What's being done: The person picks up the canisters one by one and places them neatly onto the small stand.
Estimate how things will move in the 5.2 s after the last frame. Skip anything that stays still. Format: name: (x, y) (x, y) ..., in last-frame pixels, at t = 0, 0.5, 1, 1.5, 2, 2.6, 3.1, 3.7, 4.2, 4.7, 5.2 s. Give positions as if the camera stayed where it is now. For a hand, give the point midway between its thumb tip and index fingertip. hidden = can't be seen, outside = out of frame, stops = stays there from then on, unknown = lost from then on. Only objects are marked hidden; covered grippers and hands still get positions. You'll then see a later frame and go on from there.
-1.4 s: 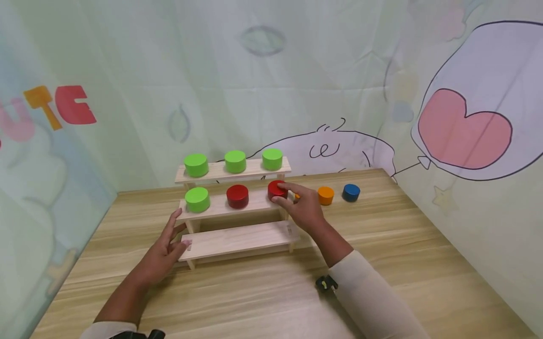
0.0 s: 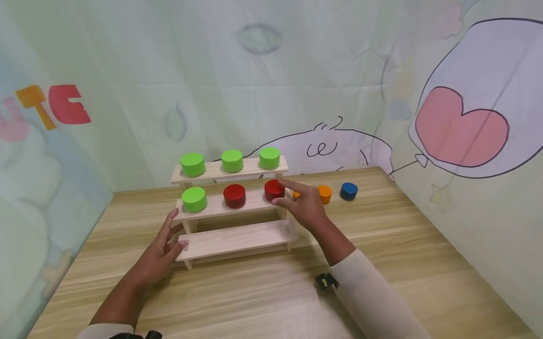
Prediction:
orange round canister: (298, 196) (298, 196) (298, 196) (298, 196) (298, 196) (300, 197) (299, 196) (300, 191) (301, 187) (303, 180) (309, 173)
right hand: (265, 189) (275, 182) (288, 172) (293, 171) (290, 186) (290, 193) (291, 195) (291, 189) (291, 184) (293, 177) (298, 171)

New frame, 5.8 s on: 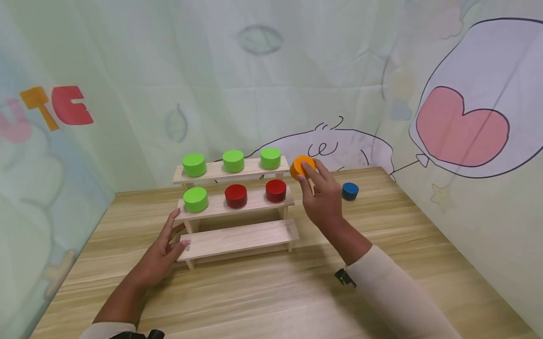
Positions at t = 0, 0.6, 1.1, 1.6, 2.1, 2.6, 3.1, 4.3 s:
orange round canister: (303, 169) (257, 181) (226, 196) (208, 214) (202, 230) (199, 239) stops
right hand: (290, 169) (244, 184) (214, 200) (196, 215) (191, 230) (187, 240) (188, 240) (197, 242)

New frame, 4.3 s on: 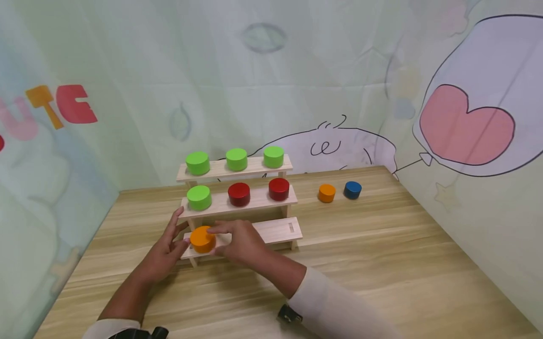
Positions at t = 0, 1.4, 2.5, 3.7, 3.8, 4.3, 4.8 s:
right hand: (200, 240) (273, 233) (315, 197) (314, 192) (314, 193) (314, 191) (316, 185)

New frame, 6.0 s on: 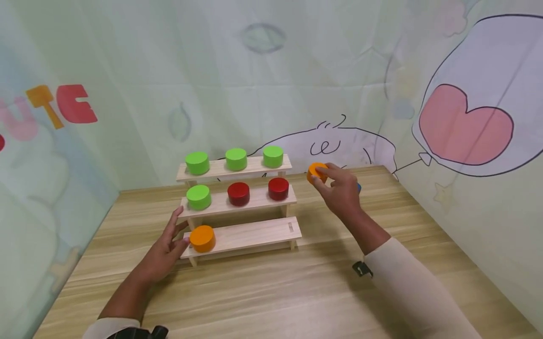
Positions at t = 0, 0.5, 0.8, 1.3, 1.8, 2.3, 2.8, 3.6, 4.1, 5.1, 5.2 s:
orange round canister: (317, 173) (301, 180) (285, 187) (260, 202) (244, 220) (241, 227) stops
right hand: (303, 172) (288, 179) (273, 186) (248, 203) (232, 220) (228, 227) (229, 229) (231, 230) (237, 230) (281, 232) (290, 231)

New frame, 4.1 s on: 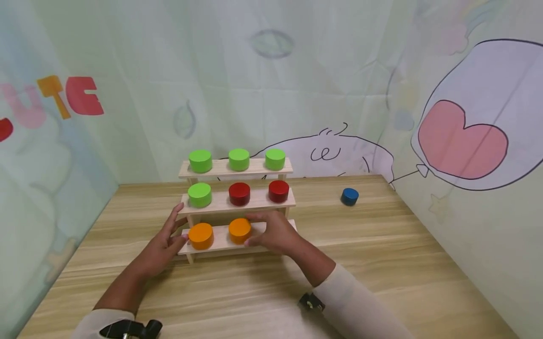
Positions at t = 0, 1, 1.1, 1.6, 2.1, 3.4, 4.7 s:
right hand: (236, 229) (280, 233) (288, 233) (314, 205) (334, 184) (338, 193) (339, 186)

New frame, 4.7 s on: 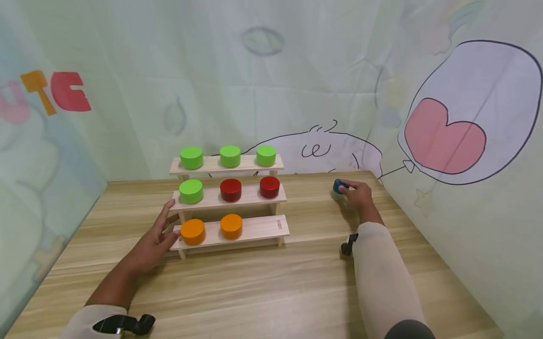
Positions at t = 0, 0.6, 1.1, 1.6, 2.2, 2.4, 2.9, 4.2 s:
blue round canister: (340, 186) (342, 175) (339, 170) (328, 171) (309, 181) (300, 186) (281, 208) (273, 221)
right hand: (330, 183) (331, 173) (329, 168) (318, 171) (299, 180) (290, 187) (271, 206) (264, 220)

